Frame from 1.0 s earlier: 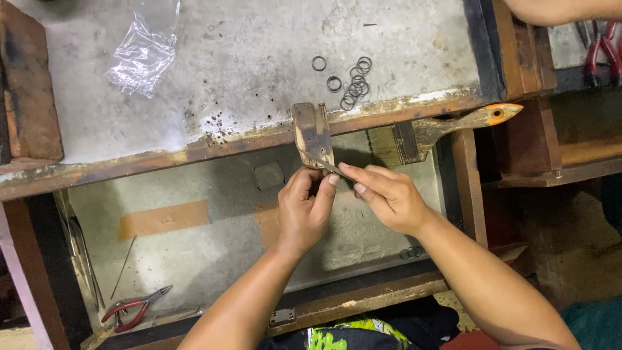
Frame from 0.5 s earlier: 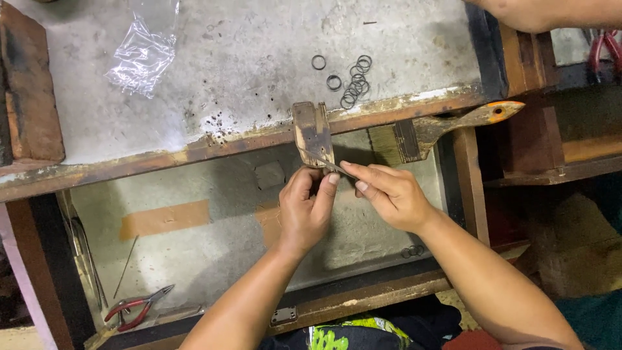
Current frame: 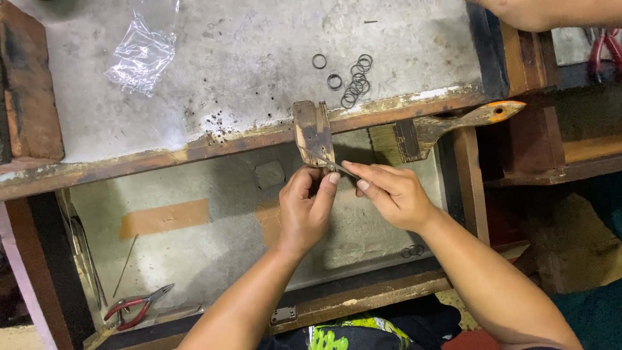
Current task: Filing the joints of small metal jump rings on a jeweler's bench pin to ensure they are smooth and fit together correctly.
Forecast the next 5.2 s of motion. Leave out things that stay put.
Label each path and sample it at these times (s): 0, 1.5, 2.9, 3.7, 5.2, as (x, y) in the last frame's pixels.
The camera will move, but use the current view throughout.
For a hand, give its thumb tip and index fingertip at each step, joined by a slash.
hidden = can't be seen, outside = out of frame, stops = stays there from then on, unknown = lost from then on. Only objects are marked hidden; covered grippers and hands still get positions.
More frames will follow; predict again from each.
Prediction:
thin metal needle file: (338, 170) (361, 180) (324, 163) (333, 168) (361, 178)
right hand: (360, 179)/(345, 164) (385, 191)/(367, 178) (356, 177)/(337, 164) (364, 182)/(347, 168) (384, 192)/(370, 176)

